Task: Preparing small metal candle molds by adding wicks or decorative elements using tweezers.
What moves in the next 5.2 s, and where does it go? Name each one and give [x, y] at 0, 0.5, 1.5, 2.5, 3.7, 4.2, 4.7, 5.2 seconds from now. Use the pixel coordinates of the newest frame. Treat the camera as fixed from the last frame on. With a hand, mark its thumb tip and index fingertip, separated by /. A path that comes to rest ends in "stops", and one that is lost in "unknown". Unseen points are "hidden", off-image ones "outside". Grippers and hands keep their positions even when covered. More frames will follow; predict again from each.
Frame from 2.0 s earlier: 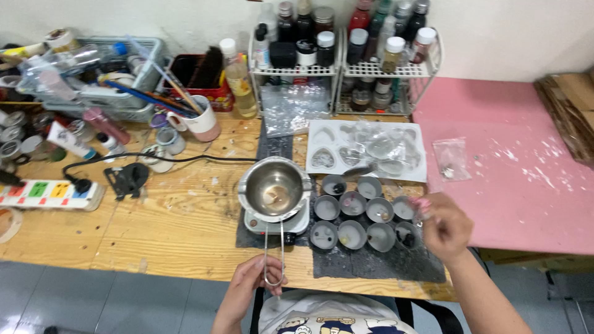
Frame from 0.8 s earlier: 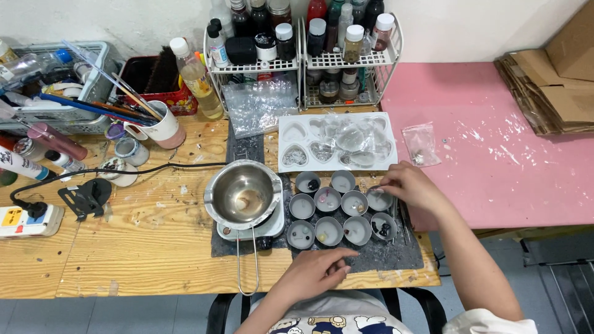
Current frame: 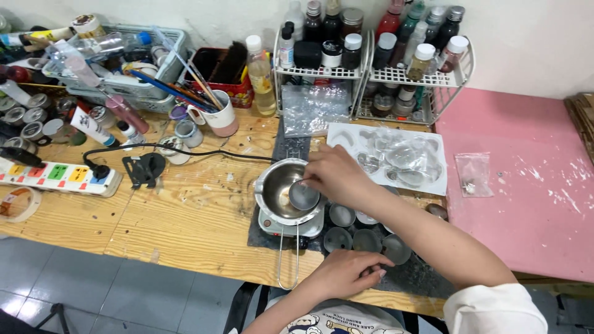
small metal candle tin: hidden hidden [402, 217] [415, 214] [408, 212] [402, 202] [398, 205] [413, 214]
left hand: [381, 276]/[388, 265] [372, 277]/[378, 265] [398, 231]/[399, 211] [420, 217]/[417, 199] [422, 221]/[411, 196] [411, 211]/[397, 188] [400, 207]/[394, 187] [412, 213]/[410, 198]
right hand: [306, 183]/[309, 179] [311, 184]/[311, 178] [411, 216]/[414, 215] [414, 235]/[422, 207] [404, 229]/[417, 213] [420, 225]/[414, 218] [448, 276]/[447, 264] [453, 276]/[450, 260]

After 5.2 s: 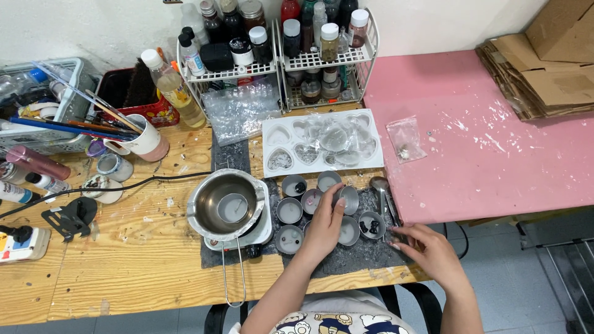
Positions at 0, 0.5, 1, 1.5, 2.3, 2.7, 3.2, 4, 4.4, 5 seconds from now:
left hand: [342, 200]/[341, 185] [349, 201]/[345, 184] [348, 201]/[349, 189] [345, 205]/[343, 187] [341, 255]/[337, 220] [340, 253]/[337, 220] [346, 255]/[335, 220] [348, 250]/[334, 217] [348, 253]/[334, 218] [339, 254]/[330, 226]
right hand: [400, 246]/[395, 231] [372, 251]/[381, 209] [377, 246]/[383, 214] [373, 241]/[380, 215] [345, 245]/[341, 228] [343, 246]/[343, 237] [401, 230]/[401, 218] [397, 231]/[396, 221] [348, 211]/[354, 181] [337, 196]/[338, 176]

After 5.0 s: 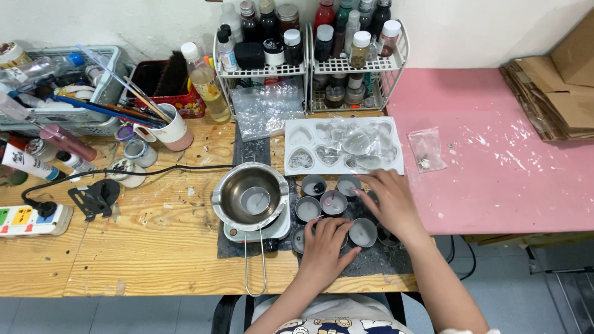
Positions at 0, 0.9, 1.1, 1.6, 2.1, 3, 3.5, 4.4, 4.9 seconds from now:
small metal candle tin: [333, 202] [346, 197] [351, 204] [356, 202] [352, 201] [351, 204] [359, 214] [360, 216] [354, 202]
left hand: [357, 251]/[350, 223] [350, 238]/[332, 215] [348, 219]/[328, 189] [369, 212]/[357, 186] [359, 209]/[349, 185] [341, 196]/[350, 196] [351, 205]/[358, 202] [350, 209]/[360, 200] [353, 206]/[347, 190]
right hand: [360, 194]/[362, 175] [354, 190]/[353, 186] [363, 199]/[360, 193] [366, 208]/[368, 195] [370, 205]/[370, 195] [424, 240]/[420, 229] [370, 217]/[367, 201] [367, 229]/[371, 212] [407, 221]/[409, 206]

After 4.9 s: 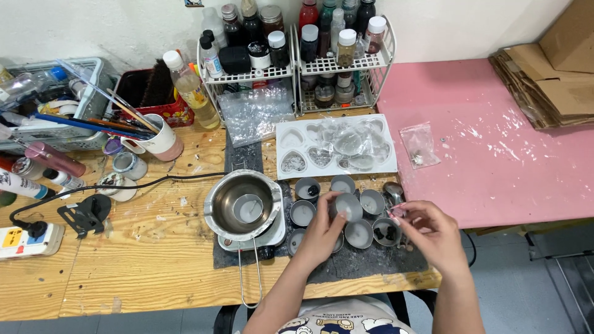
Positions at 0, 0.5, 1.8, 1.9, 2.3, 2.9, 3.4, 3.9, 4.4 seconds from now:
small metal candle tin: [346, 208] [343, 209] [331, 209] stops
small metal candle tin: [386, 232] [386, 232] [383, 228] [375, 224] [357, 216] [349, 216] [354, 218] stops
left hand: [345, 212]/[339, 195] [354, 224]/[337, 191] [377, 255]/[367, 202] [372, 251]/[369, 203] [355, 236]/[350, 199] [349, 232]/[347, 201] [348, 230]/[352, 205] [354, 233]/[345, 196] [356, 232]/[353, 197]
right hand: [401, 223]/[402, 207] [410, 240]/[404, 225] [384, 246]/[395, 210] [375, 245]/[393, 211] [366, 226]/[364, 206] [354, 227]/[357, 213] [358, 229]/[359, 211] [396, 221]/[394, 209] [409, 237]/[408, 223]

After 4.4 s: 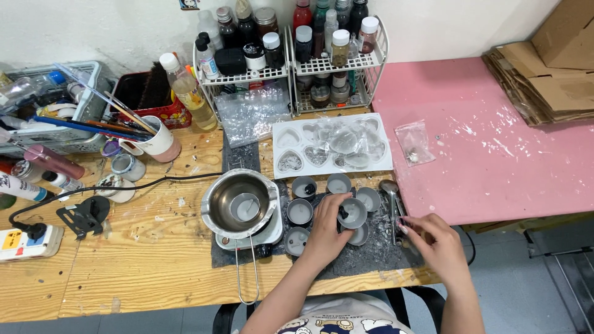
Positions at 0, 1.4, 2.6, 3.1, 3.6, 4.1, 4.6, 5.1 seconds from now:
small metal candle tin: [352, 212] [351, 215] [382, 226] stops
small metal candle tin: hidden hidden [324, 238] [324, 238] [334, 241] [337, 233] stops
left hand: [353, 230]/[349, 194] [342, 228]/[347, 200] [392, 259]/[396, 237] [324, 273]/[328, 268] [318, 255]/[326, 227] [329, 241]/[333, 222] [327, 233]/[333, 220] [317, 232]/[334, 221]
right hand: [406, 233]/[404, 220] [345, 230]/[350, 215] [405, 233]/[403, 219] [337, 265]/[333, 246] [342, 262]/[344, 255] [342, 256]/[344, 235] [341, 251]/[340, 235] [347, 244]/[348, 221]

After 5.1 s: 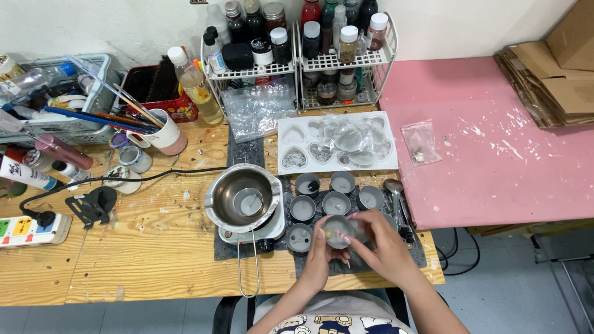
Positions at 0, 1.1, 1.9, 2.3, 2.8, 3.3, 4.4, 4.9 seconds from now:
small metal candle tin: [300, 238] [300, 238] [300, 238] [300, 238] [300, 238] [300, 238] [320, 239] [348, 216]
left hand: [318, 230]/[335, 220] [324, 228]/[342, 236] [333, 226]/[334, 215] [325, 233]/[334, 232] [325, 235]/[329, 230] [323, 254]/[317, 238] [319, 256]/[319, 229] [358, 230]/[345, 204]
right hand: [347, 244]/[349, 220] [346, 236]/[338, 209] [384, 222]/[372, 204] [410, 227]/[412, 219] [403, 223]/[403, 212] [336, 254]/[333, 245] [327, 266]/[326, 258] [360, 226]/[360, 207]

